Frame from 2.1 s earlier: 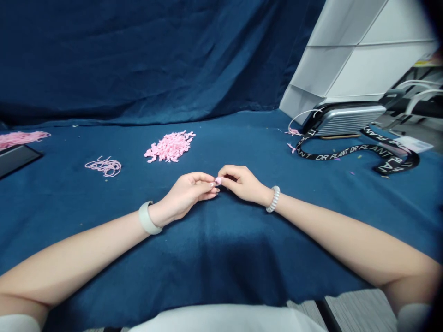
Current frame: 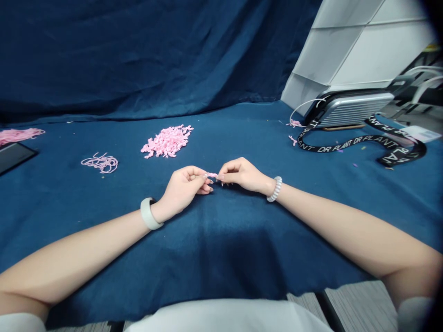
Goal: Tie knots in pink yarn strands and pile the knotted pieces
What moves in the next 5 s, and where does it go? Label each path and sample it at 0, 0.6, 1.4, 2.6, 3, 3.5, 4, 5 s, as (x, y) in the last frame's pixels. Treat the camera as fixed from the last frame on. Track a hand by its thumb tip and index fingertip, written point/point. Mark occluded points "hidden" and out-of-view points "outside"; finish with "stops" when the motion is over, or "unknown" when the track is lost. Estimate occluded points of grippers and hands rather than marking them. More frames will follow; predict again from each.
right hand: (218, 179)/(221, 184) (217, 179)/(221, 184) (215, 177)/(219, 183) (221, 176)/(215, 173) (216, 180)/(214, 175) (219, 174)/(217, 178) (220, 172)/(220, 177) (214, 178)/(215, 179)

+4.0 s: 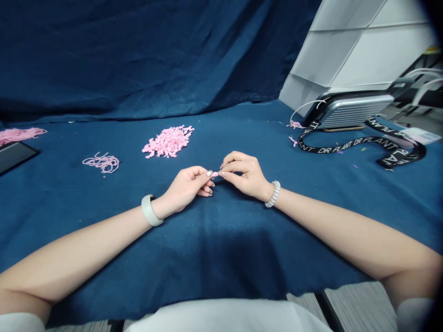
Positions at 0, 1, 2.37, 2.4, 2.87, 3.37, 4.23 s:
pink yarn strand: (215, 174) (213, 176) (213, 172) (213, 172) (180, 142) hidden hidden
left hand: (214, 173)/(211, 180) (213, 173)/(210, 179) (209, 171)/(210, 175) (209, 170)/(210, 175) (181, 145)/(180, 148) (155, 140)/(151, 123) (195, 172)/(190, 170)
right hand: (222, 172)/(221, 178) (216, 178)/(216, 179) (218, 171)/(213, 176) (219, 170)/(213, 174) (215, 184)/(210, 183) (215, 185)/(211, 185) (122, 220)/(97, 206)

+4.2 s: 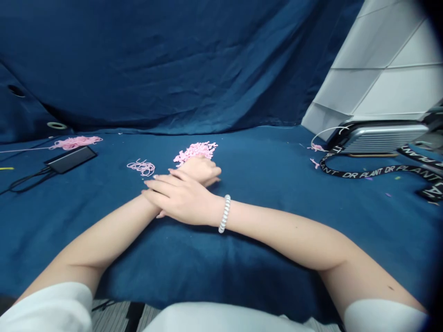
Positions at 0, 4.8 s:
left hand: (222, 181)/(218, 179) (60, 46)/(92, 71)
right hand: (163, 213)/(146, 199) (202, 162)/(196, 172)

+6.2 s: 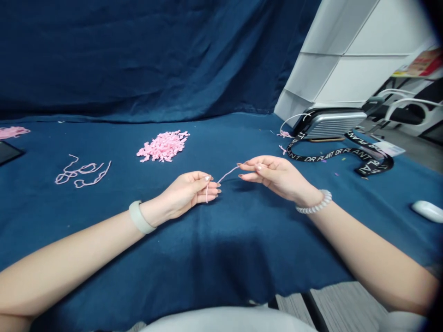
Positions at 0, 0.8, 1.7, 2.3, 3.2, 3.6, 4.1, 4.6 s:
pink yarn strand: (224, 176) (208, 203) (207, 205) (208, 204) (206, 202) (209, 202) (208, 194) (209, 194)
left hand: (213, 179)/(213, 180) (213, 184)/(214, 182) (214, 185)/(216, 183) (217, 186)/(216, 187) (211, 182)/(208, 187) (208, 179)/(205, 187) (206, 178)/(205, 186) (211, 183)/(217, 181)
right hand: (256, 168)/(247, 164) (218, 170)/(217, 157) (212, 183)/(207, 167) (208, 185)/(203, 173) (207, 191)/(209, 196) (204, 189)/(207, 198) (203, 193)/(207, 201) (204, 190)/(212, 200)

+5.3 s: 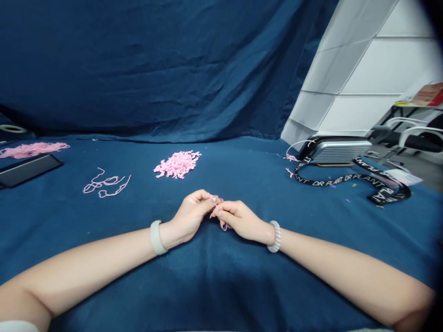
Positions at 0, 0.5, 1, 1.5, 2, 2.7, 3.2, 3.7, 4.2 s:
pink yarn strand: (219, 211) (210, 206) (217, 210) (220, 207) (221, 206) (224, 205) (212, 207) (216, 204) (210, 201)
left hand: (218, 198)/(213, 203) (212, 189)/(207, 194) (219, 197)/(214, 203) (220, 198)/(217, 204) (227, 208)/(222, 216) (229, 209)/(224, 216) (217, 194)/(216, 198) (220, 195)/(221, 194) (210, 181)/(209, 185)
right hand: (215, 211)/(214, 221) (214, 216)/(209, 223) (218, 206)/(223, 211) (222, 198)/(221, 198) (222, 202)/(220, 202) (223, 198)/(225, 205) (224, 193)/(222, 197) (208, 216)/(212, 219) (213, 214)/(211, 222)

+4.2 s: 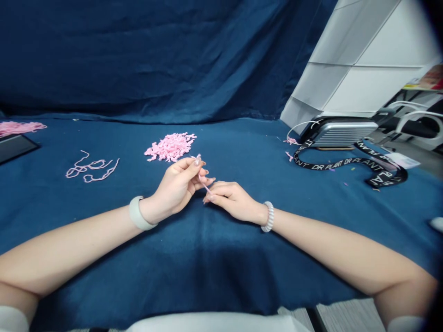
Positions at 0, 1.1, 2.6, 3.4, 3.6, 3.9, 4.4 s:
pink yarn strand: (205, 184) (215, 196) (215, 198) (219, 192) stops
left hand: (204, 162)/(203, 167) (220, 189)/(218, 195) (224, 202)/(214, 209) (224, 199)/(220, 200) (224, 198)/(218, 201) (225, 197)/(218, 200) (225, 202)/(220, 205)
right hand: (209, 198)/(206, 206) (221, 183)/(223, 190) (213, 200)/(208, 201) (216, 185)/(221, 193) (222, 174)/(219, 180) (223, 173)/(225, 184) (211, 191)/(226, 200)

